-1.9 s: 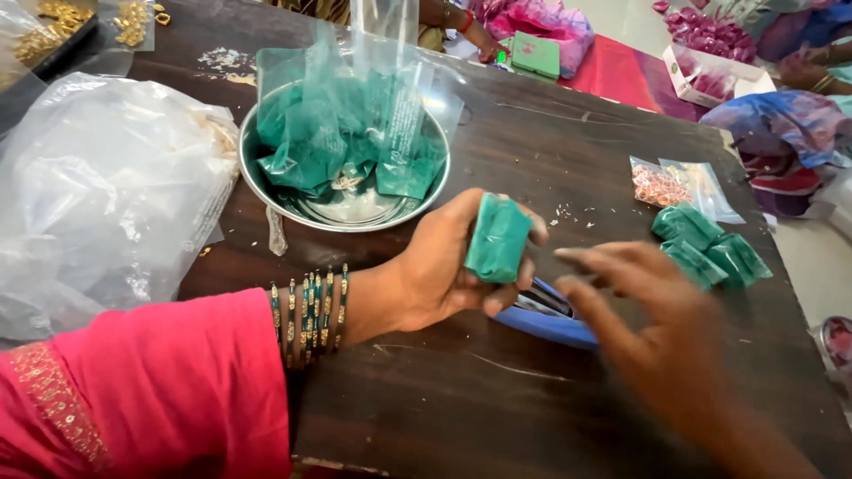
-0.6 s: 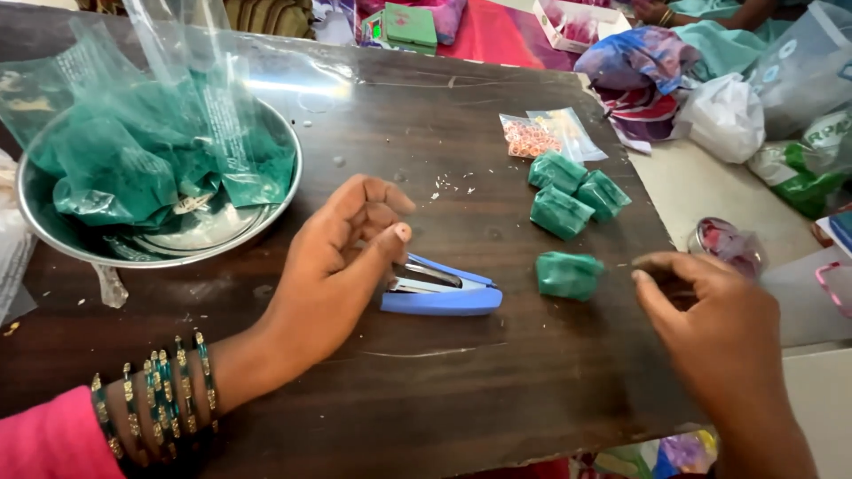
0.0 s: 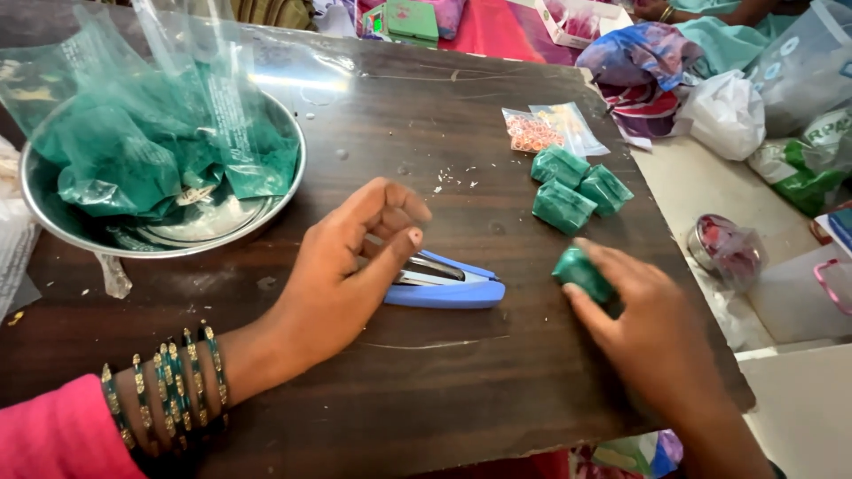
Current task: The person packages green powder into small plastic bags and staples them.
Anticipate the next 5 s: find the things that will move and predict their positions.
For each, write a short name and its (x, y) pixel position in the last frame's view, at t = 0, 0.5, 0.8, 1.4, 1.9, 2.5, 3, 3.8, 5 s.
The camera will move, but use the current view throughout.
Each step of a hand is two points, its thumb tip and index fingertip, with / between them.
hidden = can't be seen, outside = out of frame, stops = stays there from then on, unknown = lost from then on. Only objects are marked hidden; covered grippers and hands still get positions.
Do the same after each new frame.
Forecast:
folded green powder packet: (583, 273) (611, 268) stops
clear bag of green powder: (258, 160) (258, 160) (258, 160) (255, 160) (423, 192) (438, 197) (432, 201) (443, 191) (435, 203)
left hand: (418, 235)/(421, 220) (419, 243)/(421, 225) (249, 28)/(245, 28) outside (354, 177)/(347, 155) (419, 222)/(394, 191) (405, 221)/(388, 193) (385, 203)/(386, 175) (398, 217)/(386, 186)
right hand: (567, 295)/(572, 237) (644, 263)/(664, 241) (452, 232)/(436, 176) (281, 140)/(290, 122) (445, 181)/(453, 167) (469, 220)/(466, 202) (453, 217)/(455, 196) (477, 154)/(467, 143) (478, 179)/(496, 125)

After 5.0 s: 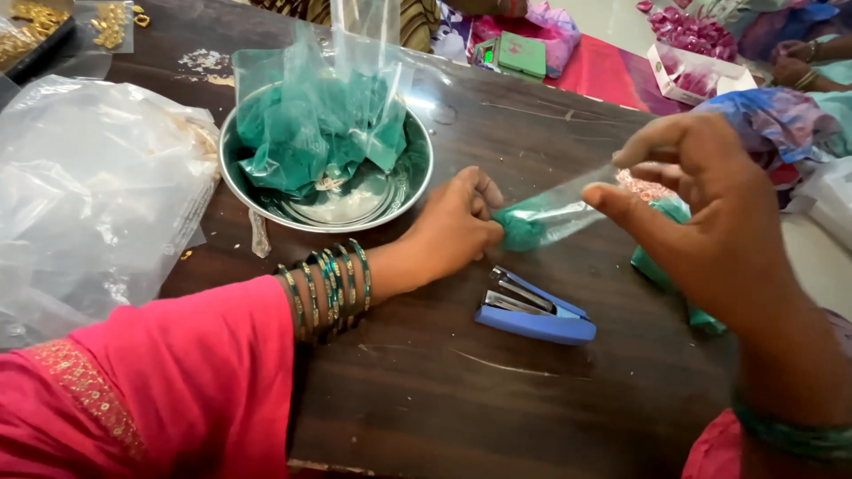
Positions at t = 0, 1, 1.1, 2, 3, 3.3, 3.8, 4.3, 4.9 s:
clear bag of green powder: (532, 224) (525, 225) (521, 223) (521, 211) (502, 226) (514, 227) (552, 219) (547, 239) (547, 227)
left hand: (498, 230)/(492, 201) (516, 242)/(510, 210) (522, 244)/(508, 205) (507, 213)/(488, 207) (508, 189)/(495, 191) (518, 183)/(503, 165) (578, 188)/(573, 141) (583, 186)/(571, 184) (622, 168)/(600, 158)
right hand: (597, 200)/(624, 155) (548, 220)/(542, 193) (545, 219)/(539, 194) (561, 239)/(555, 226) (542, 232)/(556, 199) (542, 242)/(544, 228) (529, 257)/(539, 250) (527, 260)/(534, 241) (542, 270)/(564, 247)

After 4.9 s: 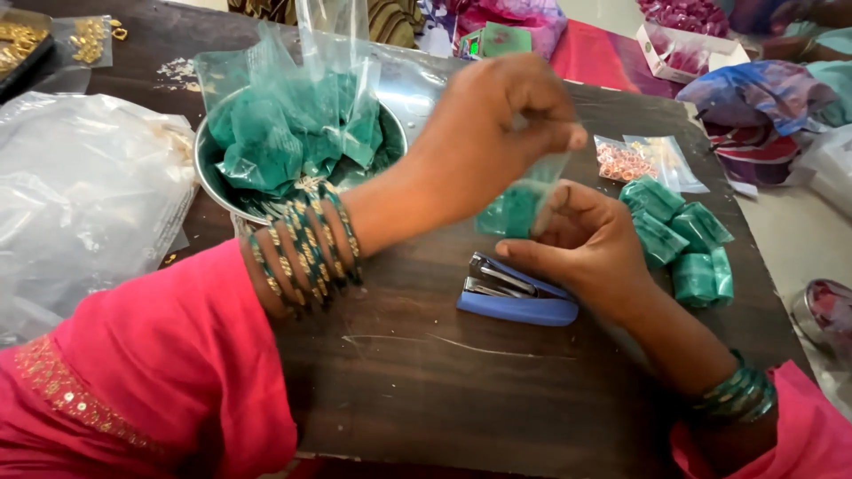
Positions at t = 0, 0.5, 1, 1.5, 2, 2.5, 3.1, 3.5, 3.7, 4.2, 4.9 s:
clear bag of green powder: (513, 206) (508, 193) (519, 197) (522, 213) (504, 207) (498, 201) (488, 197) (490, 196) (492, 194) (497, 199) (489, 194)
left hand: (579, 140)/(557, 131) (576, 117)/(560, 100) (584, 139)/(578, 129) (566, 168)/(552, 164) (514, 201)/(517, 115) (471, 233)/(456, 224) (468, 231)/(457, 195) (460, 224)/(460, 193) (464, 226)/(451, 170) (471, 235)/(466, 174) (472, 224)/(455, 179)
right hand: (513, 250)/(534, 226) (532, 207)/(515, 201) (537, 211)/(526, 227) (521, 237)/(525, 253) (519, 232)/(525, 231) (512, 229)/(516, 231) (510, 236)/(512, 205) (495, 242)/(502, 210) (502, 235)/(517, 193) (498, 242)/(501, 193) (501, 231)/(518, 200)

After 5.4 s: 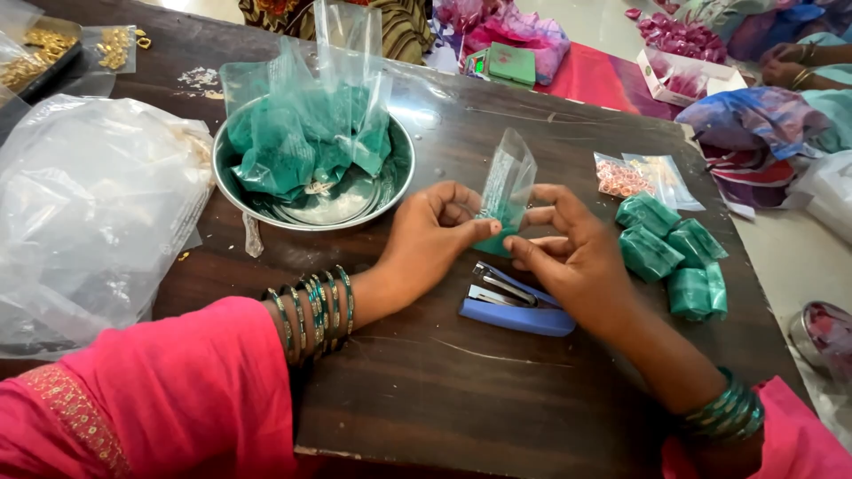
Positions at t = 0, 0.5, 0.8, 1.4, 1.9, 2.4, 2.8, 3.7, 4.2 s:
clear bag of green powder: (501, 217) (499, 224) (498, 226) (507, 237) (515, 232) (511, 234) (508, 235) stops
left hand: (496, 227)/(485, 213) (489, 221)/(480, 217) (489, 215)/(478, 214) (495, 229)/(490, 212) (503, 219)/(505, 204) (503, 232)/(506, 225) (504, 228)/(494, 204) (494, 232)/(490, 227) (499, 221)/(479, 215)
right hand: (513, 243)/(520, 201) (518, 231)/(517, 206) (527, 229)/(529, 214) (541, 232)/(543, 221) (543, 230)/(554, 221) (531, 245)/(537, 196) (530, 232)/(537, 228) (522, 254)/(517, 227) (527, 234)/(538, 224)

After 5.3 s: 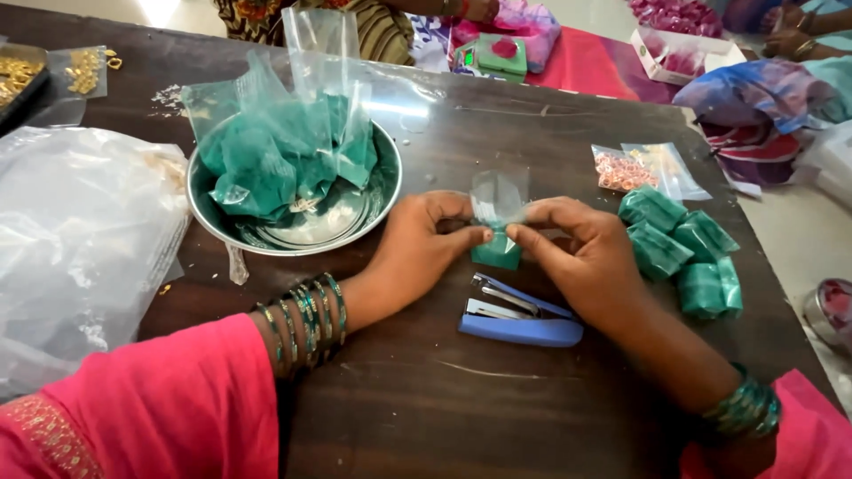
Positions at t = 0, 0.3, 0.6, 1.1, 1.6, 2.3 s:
left hand: (487, 234)/(487, 217) (492, 229)/(477, 227) (493, 231)/(466, 227) (492, 248)/(490, 222) (489, 242)/(481, 237) (501, 220)/(505, 210)
right hand: (520, 238)/(519, 229) (522, 242)/(517, 223) (522, 237)/(524, 235) (522, 238)/(517, 231) (512, 243)/(506, 231) (534, 218)/(525, 206)

